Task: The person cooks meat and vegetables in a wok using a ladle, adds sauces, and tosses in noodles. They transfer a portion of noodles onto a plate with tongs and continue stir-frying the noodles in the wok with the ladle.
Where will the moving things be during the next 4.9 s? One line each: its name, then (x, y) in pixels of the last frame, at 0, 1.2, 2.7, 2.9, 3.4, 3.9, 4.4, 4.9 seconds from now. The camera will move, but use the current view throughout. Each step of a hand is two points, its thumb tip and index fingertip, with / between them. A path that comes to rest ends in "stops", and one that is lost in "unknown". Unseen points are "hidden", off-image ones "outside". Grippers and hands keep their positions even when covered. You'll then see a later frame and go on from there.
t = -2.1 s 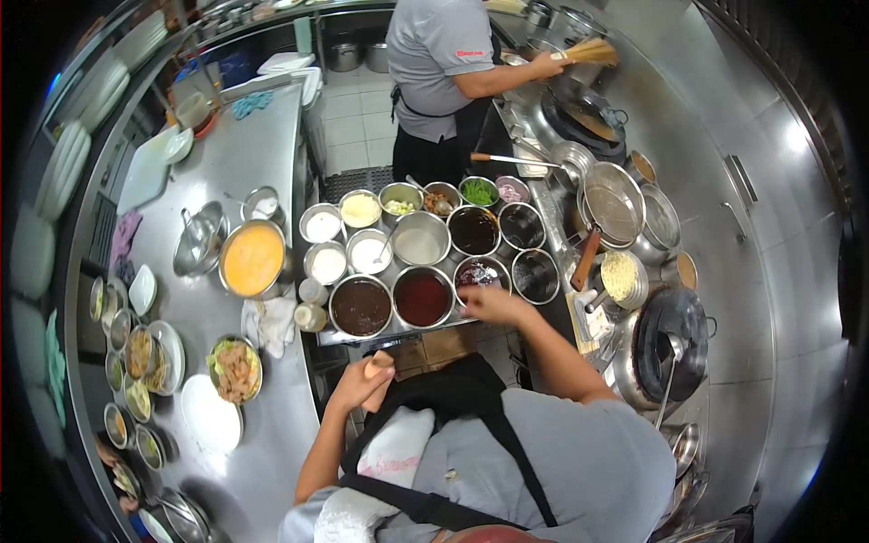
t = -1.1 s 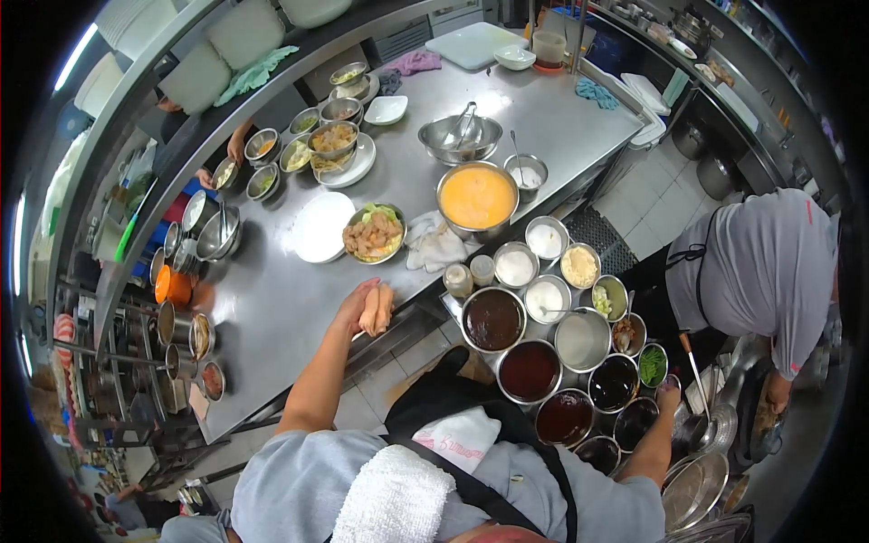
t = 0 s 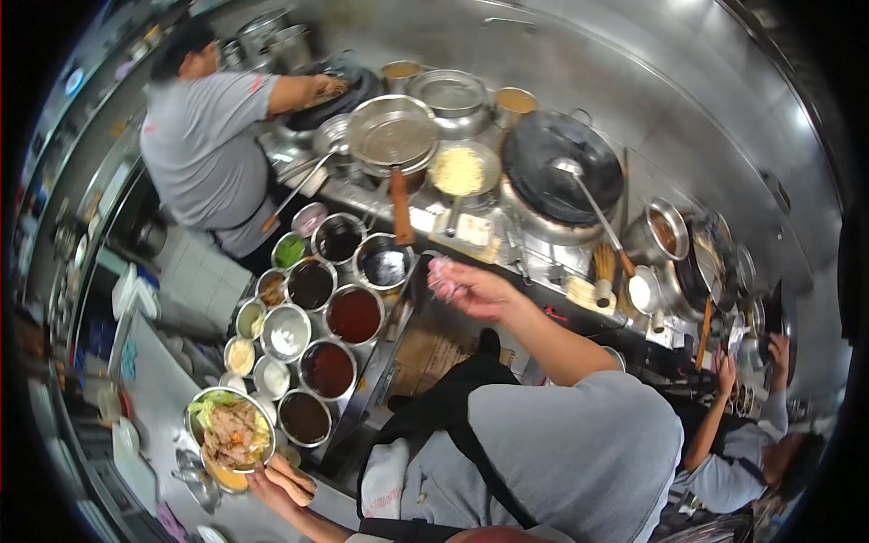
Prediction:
folded orange cloth: (289, 479) (498, 247) hidden hidden (471, 301) (379, 535) (332, 532) (360, 532)
long steel ladle: (593, 206) (606, 208) (642, 214) (659, 195) (594, 180) (379, 350) (347, 394) (363, 390)
small steel ingredient bowl: (230, 430) (510, 192) (577, 114) (572, 79) (509, 237) (324, 513) (288, 541) (240, 533)
handful of chopped red onion: (443, 278) (586, 158) hidden hidden hidden hidden hidden hidden
portion of meat and cabbage: (231, 430) (490, 202) (563, 162) (566, 172) stops
left hand: (255, 463)/(250, 458) (496, 215)/(497, 214) (561, 124)/(557, 119) (560, 100)/(558, 95) (481, 263)/(478, 260) (351, 530)/(347, 522) (312, 540)/(309, 533) (335, 539)/outside
right hand: (445, 268)/(433, 265) (625, 270)/(620, 259) (639, 293)/(643, 280) (664, 276)/(667, 258) (603, 279)/(588, 268) (469, 392)/(461, 384) (462, 408)/(449, 396) (474, 409)/(459, 392)

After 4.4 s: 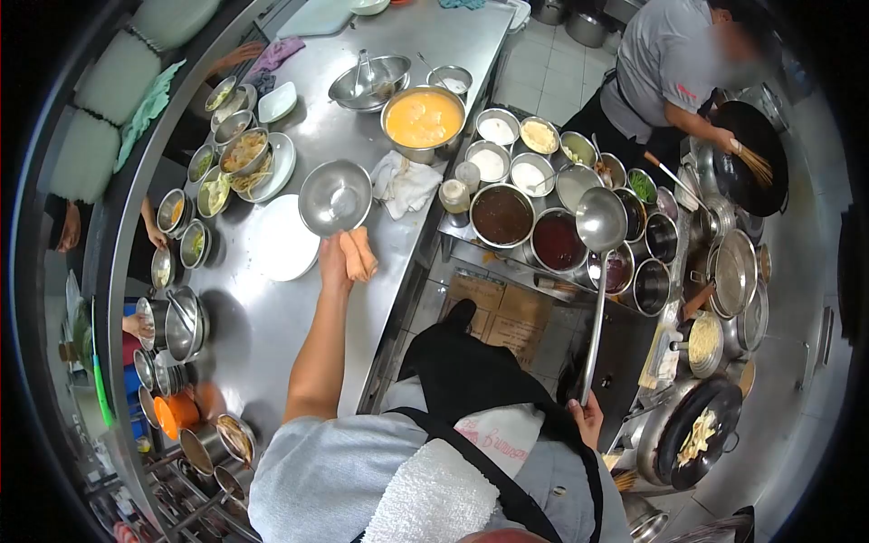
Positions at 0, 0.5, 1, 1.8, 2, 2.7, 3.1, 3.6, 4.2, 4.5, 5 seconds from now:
folded orange cloth: (358, 254) (354, 283) (364, 270) (671, 378) (671, 432) (645, 487) (653, 456) (672, 437) (673, 413) (679, 395) (668, 402)
long steel ladle: (600, 292) (591, 304) (578, 302) (714, 458) (712, 482) (500, 493) (508, 484) (517, 493) (590, 537) (664, 516) (689, 481)
small steel ingredient bowl: (335, 198) (325, 140) stops
left hand: (342, 229)/(348, 225) (341, 254)/(323, 247) (357, 237)/(335, 222) (692, 369)/(683, 375) (696, 416)/(666, 444) (653, 492)/(631, 493) (660, 464)/(637, 462) (683, 442)/(656, 446) (685, 417)/(659, 432) (692, 396)/(672, 411) (683, 409)/(677, 405)
right hand: (572, 400)/(578, 384) (567, 409)/(576, 391) (559, 399)/(558, 391) (648, 496)/(655, 479) (656, 503)/(668, 507) (471, 468)/(468, 469) (495, 467)/(490, 464) (491, 480)/(500, 477) outside/(568, 535) outside/(636, 527) (664, 486)/(661, 487)

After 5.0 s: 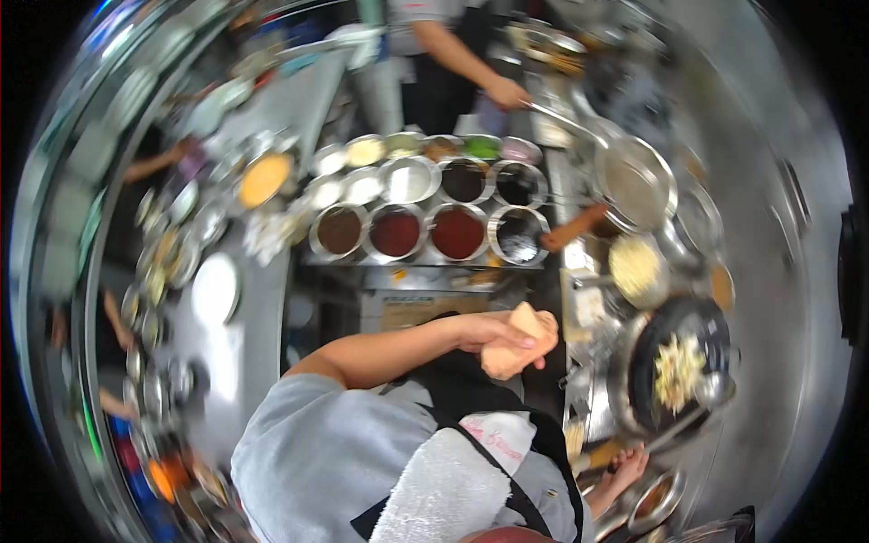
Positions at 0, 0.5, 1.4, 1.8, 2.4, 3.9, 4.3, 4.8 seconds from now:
folded orange cloth: (517, 342) (506, 382) (560, 384) (552, 350) (543, 326) (554, 216) (482, 308) (349, 263)
long steel ladle: (675, 428) (728, 385) (672, 413) (664, 412) (675, 416) (659, 420) (609, 324) (449, 222)
left hand: (534, 344)/(549, 343) (519, 392)/(539, 379) (566, 389)/(575, 392) (558, 350)/(566, 360) (549, 322)/(559, 335) (559, 235)/(557, 202) (492, 320)/(501, 309) (353, 257)/(373, 253)
right hand: (642, 444)/(640, 446) (674, 425)/(678, 421) (624, 444)/(626, 441) (622, 446)/(633, 442) (635, 446)/(636, 441) (593, 461)/(608, 456) (551, 429)/(558, 405) (437, 305)/(451, 288)

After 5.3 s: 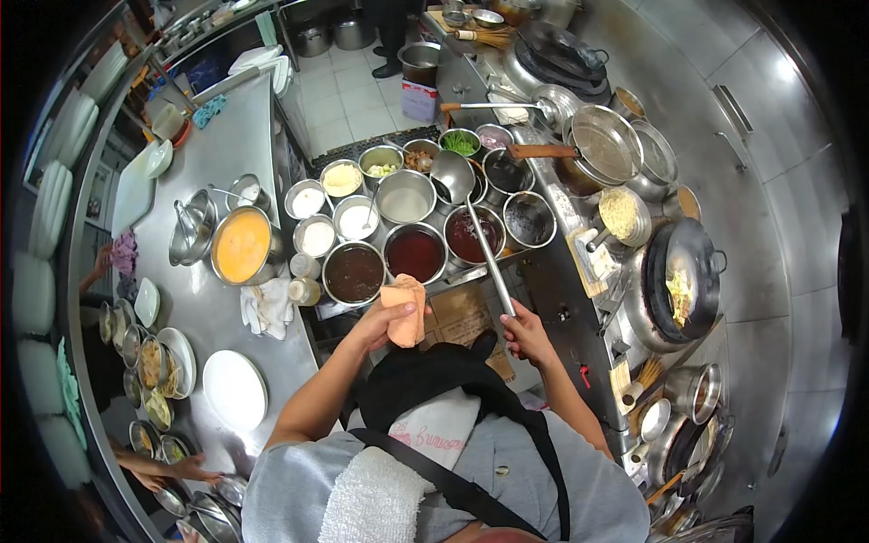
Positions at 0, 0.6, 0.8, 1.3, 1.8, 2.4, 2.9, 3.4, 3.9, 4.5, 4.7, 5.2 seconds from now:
folded orange cloth: (405, 310) (451, 262) (492, 178) (514, 169) (517, 156) (507, 158) (478, 284) (467, 280) (496, 287) (539, 284) (545, 285) (504, 280)
long steel ladle: (479, 231) (539, 262) (603, 274) (695, 323) (684, 328) (653, 288) (549, 270) (564, 262) (575, 266) (711, 310) (707, 305) (565, 217)
left hand: (412, 304)/(421, 292) (458, 252)/(463, 244) (490, 156)/(496, 163) (520, 152)/(514, 148) (517, 136)/(522, 140) (517, 138)/(526, 145) (486, 277)/(496, 283) (474, 276)/(485, 282) (503, 284)/(511, 288) (546, 283)/(549, 284) (553, 282)/(555, 282) (512, 279)/(520, 276)
right hand: (503, 319)/(502, 298) (564, 338)/(550, 326) (611, 364)/(600, 349) (671, 369)/(679, 363) (657, 386)/(659, 378) (631, 362)/(633, 348) (542, 354)/(549, 335) (552, 358)/(555, 340) (574, 355)/(564, 338) (681, 357)/(696, 347) (677, 354)/(678, 345) (576, 299)/(573, 282)

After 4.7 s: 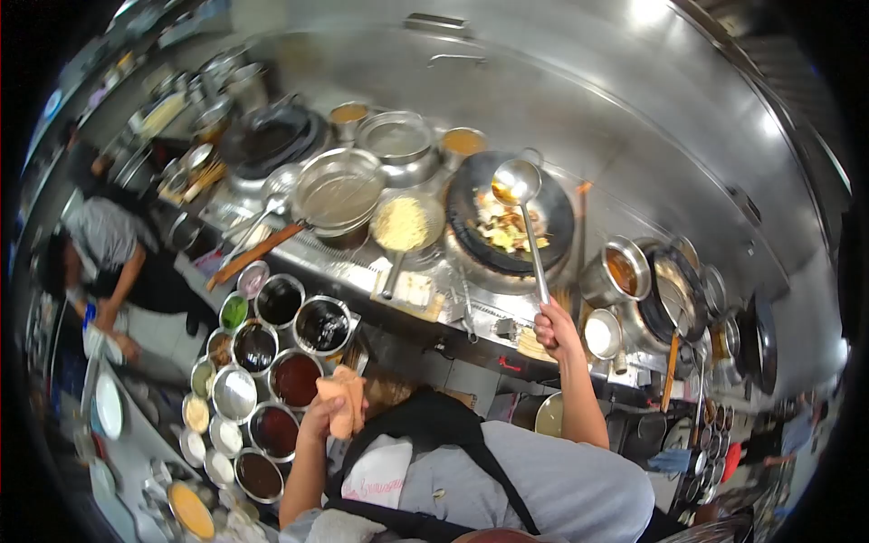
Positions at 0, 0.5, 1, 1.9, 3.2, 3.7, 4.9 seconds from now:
folded orange cloth: (344, 400) (308, 430) (283, 454) (312, 440) (329, 431) (367, 403) (446, 352)
long steel ladle: (531, 233) (320, 321) (297, 330) (314, 326) (306, 329) (442, 250) (521, 235)
left hand: (339, 400)/(357, 382) (306, 432)/(323, 410) (279, 457)/(293, 430) (310, 444)/(325, 417) (347, 448)/(337, 423) (385, 415)/(367, 392) (454, 349)/(455, 338)
right hand: (542, 306)/(538, 294) (384, 379)/(378, 360) (357, 385)/(350, 367) (372, 385)/(363, 370) (365, 393)/(358, 370) (486, 350)/(473, 333) (550, 292)/(553, 269)

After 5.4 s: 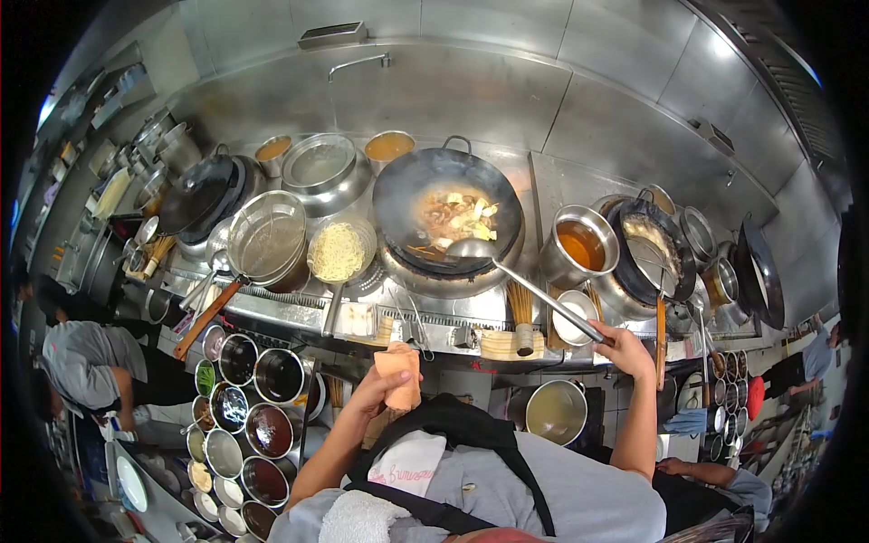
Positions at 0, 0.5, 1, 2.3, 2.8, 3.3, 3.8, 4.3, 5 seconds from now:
folded orange cloth: (399, 376) (388, 405) (364, 445) outside outside outside outside outside outside
long steel ladle: (523, 281) (510, 234) (492, 273) outside outside outside outside outside outside
portion of meat and cabbage: (458, 217) (445, 208) (431, 230) (271, 430) hidden hidden hidden hidden hidden
small metal seasoning spoon: hidden hidden hidden (212, 522) (197, 538) (204, 527) (195, 509) (204, 504) (170, 496)
left hand: (407, 372)/(413, 354) (398, 405)/(400, 387) (368, 439)/(370, 423) outside outside outside outside outside outside
right hand: (592, 346)/(588, 317) (508, 293)/(514, 275) (499, 348)/(504, 351) (221, 491)/(222, 485) (209, 513)/(209, 511) (201, 489)/(207, 492) (203, 479)/(207, 478) (206, 473)/(211, 473) (185, 475)/(186, 473)

